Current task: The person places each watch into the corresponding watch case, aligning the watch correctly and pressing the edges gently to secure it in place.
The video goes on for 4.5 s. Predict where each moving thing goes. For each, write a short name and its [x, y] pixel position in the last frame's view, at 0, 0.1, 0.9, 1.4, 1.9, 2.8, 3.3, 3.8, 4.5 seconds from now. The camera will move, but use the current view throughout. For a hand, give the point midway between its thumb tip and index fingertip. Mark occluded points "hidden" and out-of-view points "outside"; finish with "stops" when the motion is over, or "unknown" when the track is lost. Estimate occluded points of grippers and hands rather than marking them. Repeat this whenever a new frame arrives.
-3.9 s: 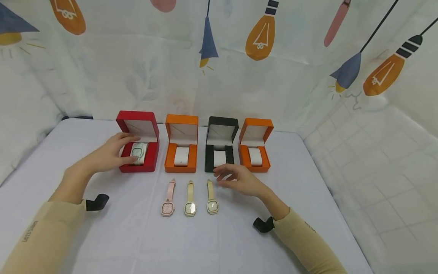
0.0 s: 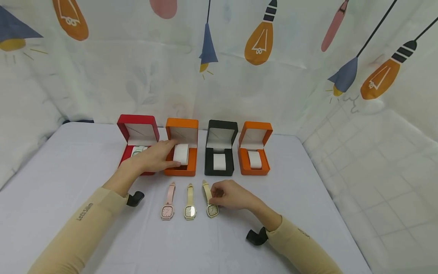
cream strap watch: [211, 207] [211, 206] [214, 191] [215, 180] [216, 176] [215, 174] [214, 175] [215, 175] [212, 171]
white watch cushion: [181, 154] [181, 154] [181, 153] [185, 155] [190, 159] [199, 168] [202, 168] [203, 169] [200, 166]
left hand: [172, 154] [172, 154] [172, 153] [175, 155] [181, 159] [190, 167] [194, 168] [198, 170] [195, 166]
right hand: [203, 204] [203, 204] [204, 187] [206, 173] [208, 168] [207, 164] [205, 163] [205, 164] [204, 171]

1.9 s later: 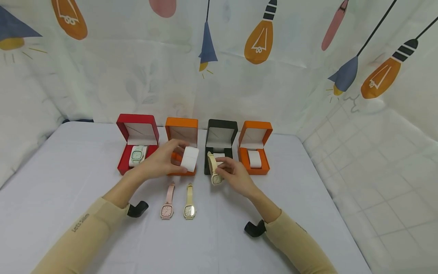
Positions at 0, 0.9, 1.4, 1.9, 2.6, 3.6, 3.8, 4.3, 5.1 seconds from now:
cream strap watch: [216, 176] [215, 174] [214, 174] [214, 174] [211, 171] [210, 166] stops
white watch cushion: [190, 158] [198, 167] [201, 168] [203, 169] [200, 166] [198, 164] [197, 164] [199, 164] [201, 160]
left hand: [180, 159] [190, 167] [194, 167] [198, 170] [195, 166] [193, 163] stops

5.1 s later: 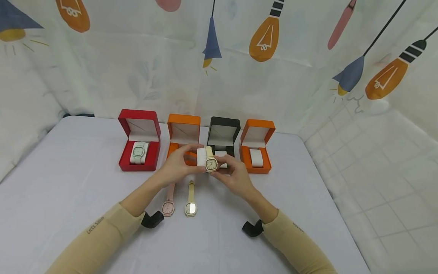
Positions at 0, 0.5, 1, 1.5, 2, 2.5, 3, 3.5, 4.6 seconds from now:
cream strap watch: [211, 162] [213, 166] [215, 167] [214, 166] [214, 164] [214, 163] [213, 163] [210, 163] [196, 156]
white watch cushion: [203, 158] [205, 161] [207, 161] [209, 161] [210, 160] [210, 160] [209, 162] [206, 163] [193, 157]
left hand: [197, 159] [199, 161] [198, 161] [200, 162] [201, 162] [202, 163] [201, 163] [199, 165] [186, 157]

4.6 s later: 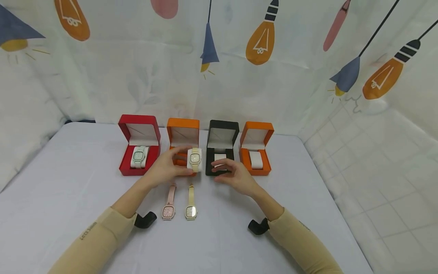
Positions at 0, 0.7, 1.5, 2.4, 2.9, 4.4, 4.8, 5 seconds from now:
cream strap watch: [195, 159] [182, 153] [184, 155] stops
white watch cushion: [192, 160] [181, 155] [182, 156] stops
left hand: [185, 160] [172, 154] [173, 155] [173, 157] [173, 157] [179, 164] [178, 168] [177, 172]
right hand: [206, 173] [209, 174] [211, 172] [213, 168] [217, 166] [216, 161] stops

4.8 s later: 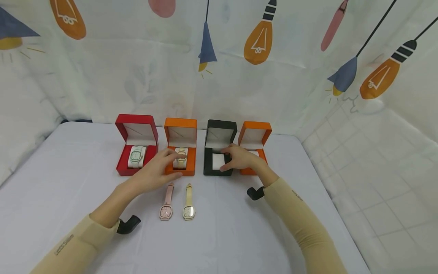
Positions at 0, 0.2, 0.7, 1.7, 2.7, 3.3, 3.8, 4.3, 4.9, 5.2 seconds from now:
pale yellow strap watch: [188, 209] [188, 209] [188, 209] [188, 209] [190, 209] [190, 206] [192, 200] [193, 187] [195, 179] [196, 179]
white watch cushion: [218, 161] [219, 161] [219, 159] [219, 155] [219, 158] [218, 160] [218, 164] [216, 165] [210, 171] [209, 174]
left hand: [175, 168] [174, 172] [172, 179] [177, 201] [187, 203] [187, 202] [187, 194] [187, 180] [187, 170] [188, 169]
right hand: [213, 162] [213, 162] [213, 160] [215, 155] [215, 159] [215, 161] [213, 164] [212, 164] [206, 171] [205, 173]

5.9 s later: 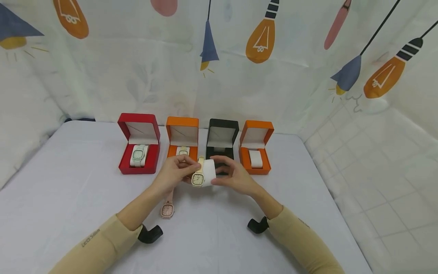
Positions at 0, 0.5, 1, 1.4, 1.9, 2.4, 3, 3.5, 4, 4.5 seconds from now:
pale yellow strap watch: [198, 177] [200, 172] [202, 168] [202, 166] [201, 166] [201, 162] [203, 162] [204, 167] [204, 171] [206, 171]
white watch cushion: [208, 173] [209, 167] [210, 166] [210, 166] [210, 166] [210, 162] [210, 160] [208, 164] [208, 167] [205, 168]
right hand: [203, 172] [204, 167] [206, 165] [205, 164] [205, 165] [205, 162] [205, 161] [205, 165] [204, 168] [202, 170]

